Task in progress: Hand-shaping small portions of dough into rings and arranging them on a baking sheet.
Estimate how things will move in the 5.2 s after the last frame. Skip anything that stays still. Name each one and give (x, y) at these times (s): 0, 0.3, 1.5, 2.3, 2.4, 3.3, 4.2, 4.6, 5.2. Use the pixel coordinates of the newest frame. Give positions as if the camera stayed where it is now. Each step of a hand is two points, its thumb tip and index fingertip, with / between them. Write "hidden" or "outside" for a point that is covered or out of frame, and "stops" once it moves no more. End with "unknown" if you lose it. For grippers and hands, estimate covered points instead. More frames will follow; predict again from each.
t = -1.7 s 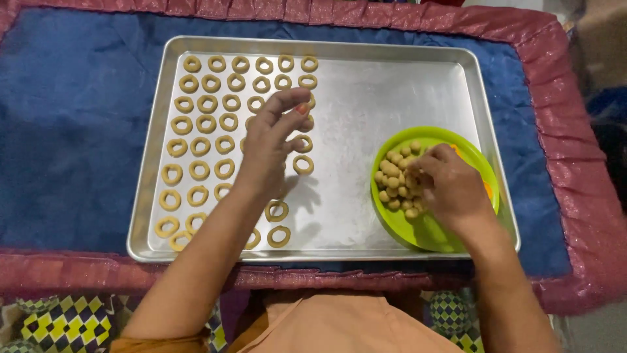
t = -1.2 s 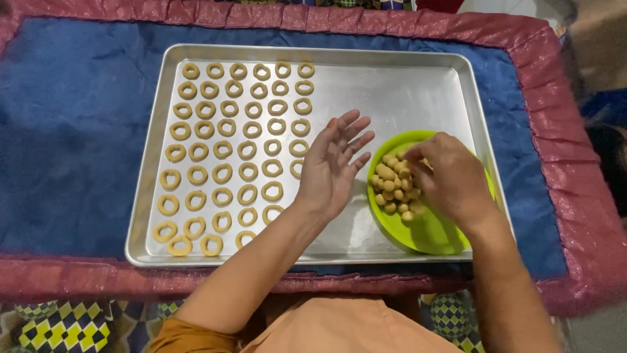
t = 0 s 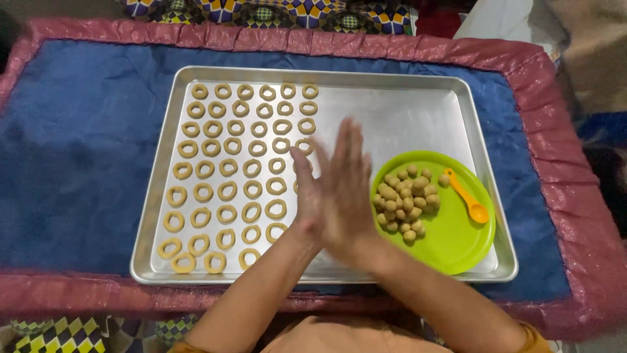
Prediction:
small piece of dough: hidden hidden hidden hidden hidden hidden (350, 167) (343, 158) (340, 175)
left hand: (290, 151)/(346, 130) (297, 152)/(364, 126) (274, 154)/(329, 130) (277, 152)/(323, 124) (283, 183)/(343, 123) (277, 151)/(329, 124) (336, 150)/(349, 139) (345, 152)/(342, 142) (326, 164)/(323, 153)
right hand: (303, 218)/(315, 133) (329, 166)/(350, 94) (280, 239)/(289, 154) (305, 139)/(327, 91) (303, 138)/(327, 91) (268, 224)/(286, 141) (353, 148)/(354, 143) (339, 174)/(347, 162) (353, 164)/(348, 161)

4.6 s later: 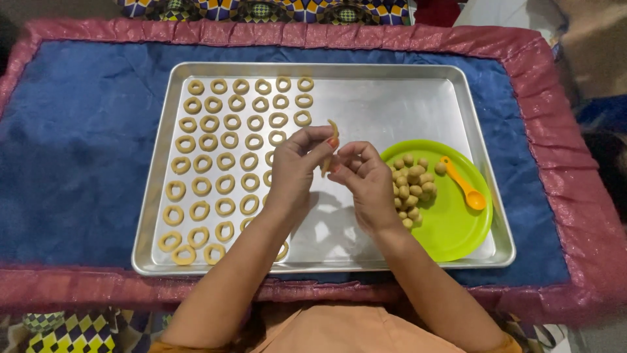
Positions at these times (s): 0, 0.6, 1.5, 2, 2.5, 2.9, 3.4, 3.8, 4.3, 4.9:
small piece of dough: (331, 147) (327, 163) (294, 180) (294, 201) stops
left hand: (336, 143)/(334, 134) (318, 156)/(315, 144) (302, 179)/(302, 170) (294, 197)/(294, 193) (287, 194)/(295, 193) (285, 190)/(298, 186) (297, 195)/(303, 191) (285, 139)/(334, 124) (289, 163)/(353, 134) (279, 162)/(339, 136)
right hand: (332, 165)/(340, 153) (346, 155)/(341, 153) (312, 178)/(313, 175) (310, 199)/(314, 195) (324, 187)/(327, 184) (388, 193)/(382, 184) (383, 193)/(389, 179) (305, 187)/(301, 160) (323, 181)/(332, 107) (302, 201)/(313, 125)

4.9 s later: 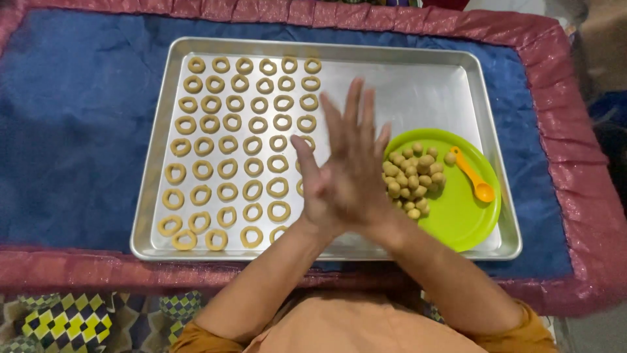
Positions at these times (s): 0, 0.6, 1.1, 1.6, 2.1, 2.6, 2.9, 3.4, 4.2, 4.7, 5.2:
small piece of dough: hidden (358, 189) (352, 191) (345, 193) (349, 193) (354, 192) (357, 192) (343, 153) (342, 168) (330, 174) (320, 199)
left hand: (288, 146)/(353, 120) (298, 147)/(373, 135) (279, 154)/(341, 118) (286, 152)/(359, 133) (280, 157)/(346, 132) (280, 153)/(328, 122) (290, 161)/(367, 144) (345, 181)/(348, 142) (334, 165)/(333, 155) (322, 174)/(324, 165) (314, 198)/(314, 187)
right hand: (316, 189)/(329, 106) (341, 121)/(340, 71) (334, 153)/(344, 80) (335, 136)/(324, 81) (304, 193)/(314, 111) (290, 214)/(296, 139) (348, 118)/(356, 77) (342, 168)/(347, 161) (350, 165)/(344, 155) (335, 167)/(336, 161) (322, 197)/(322, 190)

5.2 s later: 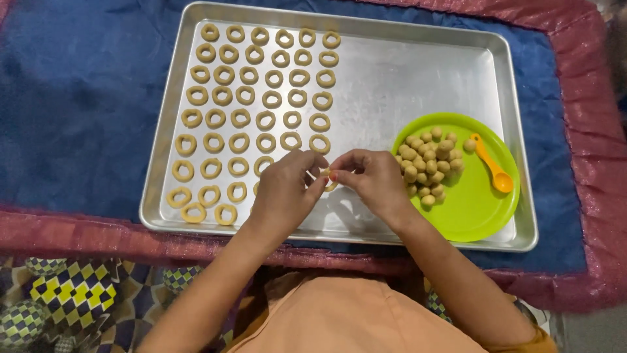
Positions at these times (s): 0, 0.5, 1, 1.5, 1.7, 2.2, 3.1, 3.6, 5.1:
metal baking sheet: (342, 126) (342, 126) (342, 126) (342, 126) (342, 126) (342, 126) (340, 138) (334, 132) (364, 118)
small piece of dough: (328, 180) (322, 195) stops
small piece of dough: hidden hidden hidden hidden hidden (347, 148) (337, 122) (333, 106) hidden
left hand: (323, 179)/(324, 167) (315, 191)/(314, 183) (310, 188)/(314, 177) (332, 127)/(324, 98) (357, 108)/(362, 92) (347, 104)/(366, 96) (346, 86)/(355, 71) (336, 67)/(348, 59) (348, 100)/(404, 69)
right hand: (331, 178)/(331, 171) (326, 188)/(329, 186) (324, 184)/(327, 182) (409, 175)/(402, 164) (408, 168)/(405, 155) (380, 127)/(380, 107) (526, 122)/(512, 110) (522, 128)/(512, 108) (389, 120)/(417, 42)

